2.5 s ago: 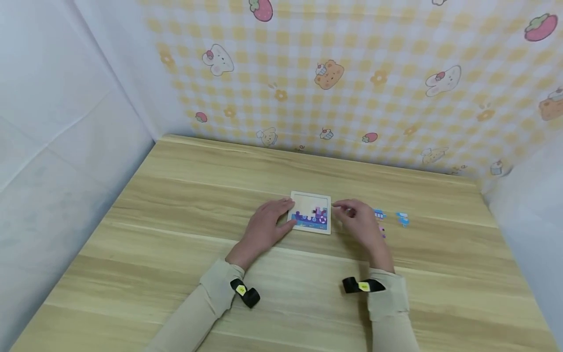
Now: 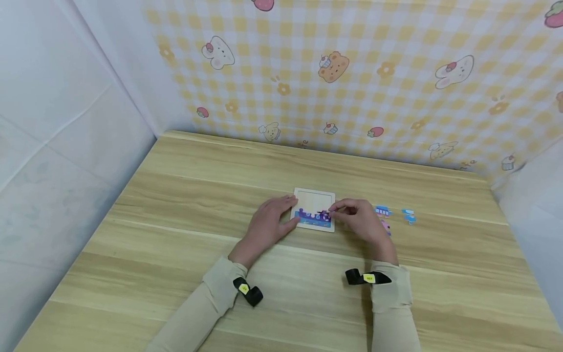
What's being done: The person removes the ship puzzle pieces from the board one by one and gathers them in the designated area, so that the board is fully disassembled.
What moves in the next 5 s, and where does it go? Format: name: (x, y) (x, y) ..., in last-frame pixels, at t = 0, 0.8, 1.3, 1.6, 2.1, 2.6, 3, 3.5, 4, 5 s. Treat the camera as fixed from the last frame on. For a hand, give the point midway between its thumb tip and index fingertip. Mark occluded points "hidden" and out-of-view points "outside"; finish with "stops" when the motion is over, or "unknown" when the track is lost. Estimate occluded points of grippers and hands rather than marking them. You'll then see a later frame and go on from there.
pink and purple puzzle piece: (325, 214) (384, 221) (412, 238) stops
right hand: (328, 214) (388, 220) (415, 234) (414, 232) (415, 231) (416, 232) (416, 232) (418, 231) (388, 211) (297, 215)

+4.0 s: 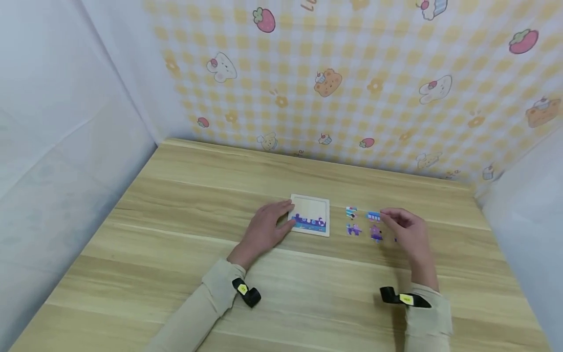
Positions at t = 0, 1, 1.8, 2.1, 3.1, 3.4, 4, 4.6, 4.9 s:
blue corner puzzle piece with purple hull tip: (296, 221) (297, 221) (298, 219) (306, 216) (356, 249) stops
right hand: (380, 216) (294, 220) (295, 218) (306, 213) (357, 248) (357, 248) (358, 247) (339, 215) (306, 218)

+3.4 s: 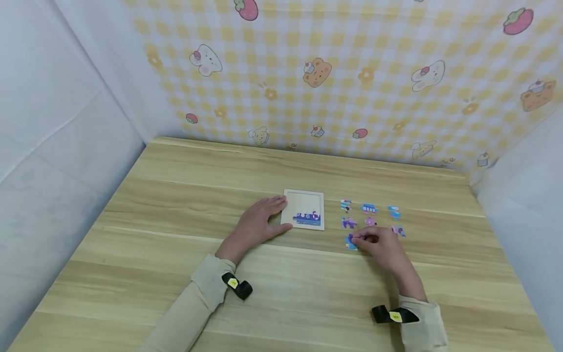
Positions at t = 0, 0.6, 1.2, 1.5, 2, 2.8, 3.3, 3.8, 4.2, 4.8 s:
puzzle piece with purple hull and windows: (302, 218) (302, 218) (302, 218) (302, 218) (302, 219) (302, 217) (300, 217) (331, 219) (373, 240) (373, 247)
right hand: (352, 241) (352, 240) (332, 209) (299, 213) (295, 219) (296, 218) (298, 215) (335, 219) (378, 244) (379, 248)

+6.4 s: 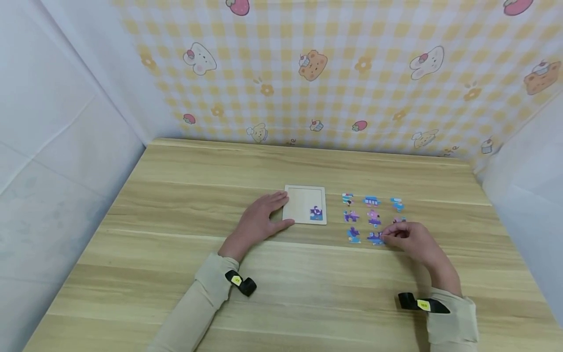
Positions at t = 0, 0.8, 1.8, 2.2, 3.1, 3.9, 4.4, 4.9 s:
corner puzzle piece with lifebuoy: (316, 213) (316, 213) (316, 213) (316, 213) (315, 214) (387, 231) (408, 245) (408, 243)
right hand: (382, 239) (359, 217) (313, 214) (313, 215) (315, 210) (388, 229) (409, 243) (410, 241)

